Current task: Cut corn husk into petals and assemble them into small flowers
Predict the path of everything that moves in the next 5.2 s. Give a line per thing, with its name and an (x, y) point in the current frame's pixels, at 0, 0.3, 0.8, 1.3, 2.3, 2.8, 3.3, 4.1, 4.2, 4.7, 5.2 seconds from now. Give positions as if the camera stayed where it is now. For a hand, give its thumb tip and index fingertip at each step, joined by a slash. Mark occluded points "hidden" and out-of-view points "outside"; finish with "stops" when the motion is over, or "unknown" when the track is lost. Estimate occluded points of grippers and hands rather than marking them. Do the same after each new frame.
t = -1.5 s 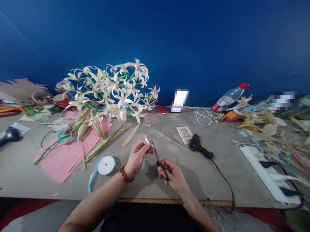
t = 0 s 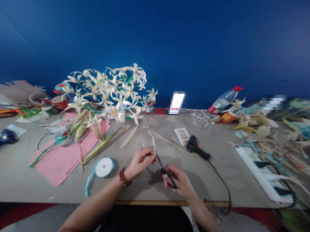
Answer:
black-handled scissors: (164, 169) (165, 168) (169, 151) (175, 152) (162, 167) stops
pale corn husk petal piece: (154, 146) (153, 151) (159, 162) (158, 153) (150, 150) (150, 149) (150, 148) (154, 151) stops
left hand: (155, 154)/(155, 162) (155, 155)/(154, 162) (159, 165)/(157, 169) (155, 154)/(157, 153) (153, 152)/(152, 153) (153, 152)/(152, 153) (154, 151)/(152, 153) (156, 153)/(156, 158) (156, 154)/(157, 159) (157, 155)/(156, 162) (157, 154)/(156, 162)
right hand: (163, 173)/(167, 179) (164, 172)/(169, 179) (160, 160)/(164, 155) (163, 156)/(166, 153) (159, 174)/(166, 172) (160, 173)/(167, 173) (159, 173)/(169, 174) (160, 169)/(165, 170) (161, 170)/(166, 171) (160, 173)/(167, 173) (159, 173)/(168, 173)

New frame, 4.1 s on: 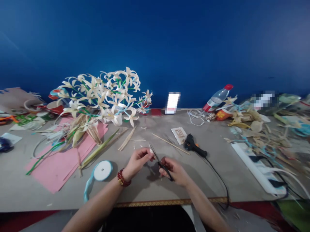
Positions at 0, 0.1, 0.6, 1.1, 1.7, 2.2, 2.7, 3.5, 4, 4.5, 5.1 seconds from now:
black-handled scissors: (160, 164) (161, 164) (161, 165) (161, 166) (163, 156) (162, 155) (163, 150) (164, 150) (158, 165) stops
pale corn husk petal piece: (151, 151) (152, 152) (152, 153) (152, 153) (156, 163) (156, 161) (153, 153) (153, 152) (149, 148) stops
left hand: (153, 153)/(153, 158) (153, 154)/(154, 159) (154, 155)/(154, 162) (154, 154)/(153, 162) (156, 166)/(155, 170) (155, 157)/(153, 159) (155, 156)/(153, 157) (154, 154)/(152, 156) (151, 152)/(149, 154) stops
right hand: (158, 169)/(162, 169) (159, 170)/(164, 171) (157, 173)/(165, 172) (157, 173)/(166, 173) (157, 163)/(161, 157) (156, 163)/(161, 157) (154, 157)/(159, 153) (155, 157)/(159, 153) (156, 171)/(162, 171) (154, 170)/(159, 171) (153, 169)/(160, 171)

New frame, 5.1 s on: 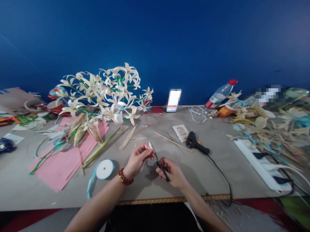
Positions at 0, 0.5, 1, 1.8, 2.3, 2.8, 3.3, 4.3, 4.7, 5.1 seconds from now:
black-handled scissors: (159, 164) (159, 163) (157, 164) (157, 164) (157, 164) (158, 163) (164, 162) (172, 161) (174, 166) (174, 166)
pale corn husk petal piece: (150, 146) (151, 146) (148, 144) (148, 144) (148, 144) (148, 144) (152, 148) (150, 153) (149, 150) (151, 148)
right hand: (155, 168)/(162, 169) (156, 168)/(161, 169) (154, 169)/(159, 169) (155, 168)/(159, 170) (155, 167)/(159, 169) (156, 166)/(162, 169) (161, 166)/(168, 168) (175, 165)/(174, 158) (153, 146)/(155, 149) (153, 148)/(154, 151)

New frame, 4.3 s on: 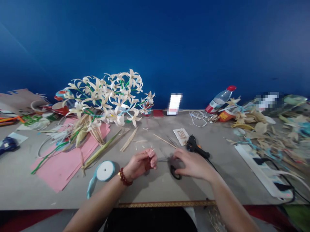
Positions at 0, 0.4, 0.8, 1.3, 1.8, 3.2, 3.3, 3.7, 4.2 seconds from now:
pale corn husk petal piece: (151, 155) (149, 153) (151, 151) (154, 150) (152, 151) (156, 148) (155, 149) (155, 150) (153, 148)
left hand: (152, 152)/(150, 158) (150, 151)/(151, 157) (151, 151)/(150, 154) (146, 151)/(147, 154) (150, 152)/(152, 156) (145, 149)/(147, 150) (146, 148)/(148, 148) (149, 151)/(150, 155) (150, 151)/(152, 154)
right hand: (175, 168)/(174, 161) (153, 148)/(155, 151) (154, 150)/(154, 153) (158, 149)/(159, 152) (156, 151)/(156, 154) (159, 149)/(160, 152) (159, 149)/(159, 151) (158, 149)/(158, 152) (155, 150)/(154, 149)

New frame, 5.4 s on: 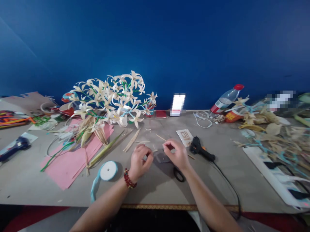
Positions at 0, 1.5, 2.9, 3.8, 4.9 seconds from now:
pale corn husk petal piece: (162, 148) (154, 151) (163, 148) (156, 151) (158, 154)
right hand: (164, 147)/(162, 149) (159, 150)/(159, 153) (165, 146)/(164, 149) (160, 151)/(158, 152) (157, 151)/(161, 153)

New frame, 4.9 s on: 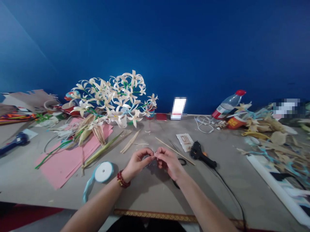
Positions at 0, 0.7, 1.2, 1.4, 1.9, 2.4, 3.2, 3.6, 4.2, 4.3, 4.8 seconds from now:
pale corn husk petal piece: (155, 157) (159, 155) (156, 158) (163, 151) (156, 156) (157, 160) (182, 140) (156, 136) (159, 135) (161, 136) (149, 121)
left hand: (154, 157)/(154, 157) (152, 156)/(153, 157) (155, 161)/(154, 163) (151, 159)/(153, 161) (154, 158)/(153, 160) (156, 162)/(155, 164) (152, 159)/(152, 161) (161, 172)/(158, 177) (159, 169)/(158, 174) (157, 166)/(157, 171) (155, 160)/(155, 165)
right hand: (154, 153)/(159, 156) (164, 151)/(168, 153) (159, 154)/(164, 157) (165, 149)/(169, 151) (161, 150)/(163, 155) (159, 158)/(162, 159) (184, 140)/(186, 144) (157, 136)/(156, 137) (160, 134)/(159, 134) (162, 136)/(161, 136) (154, 125)/(152, 124)

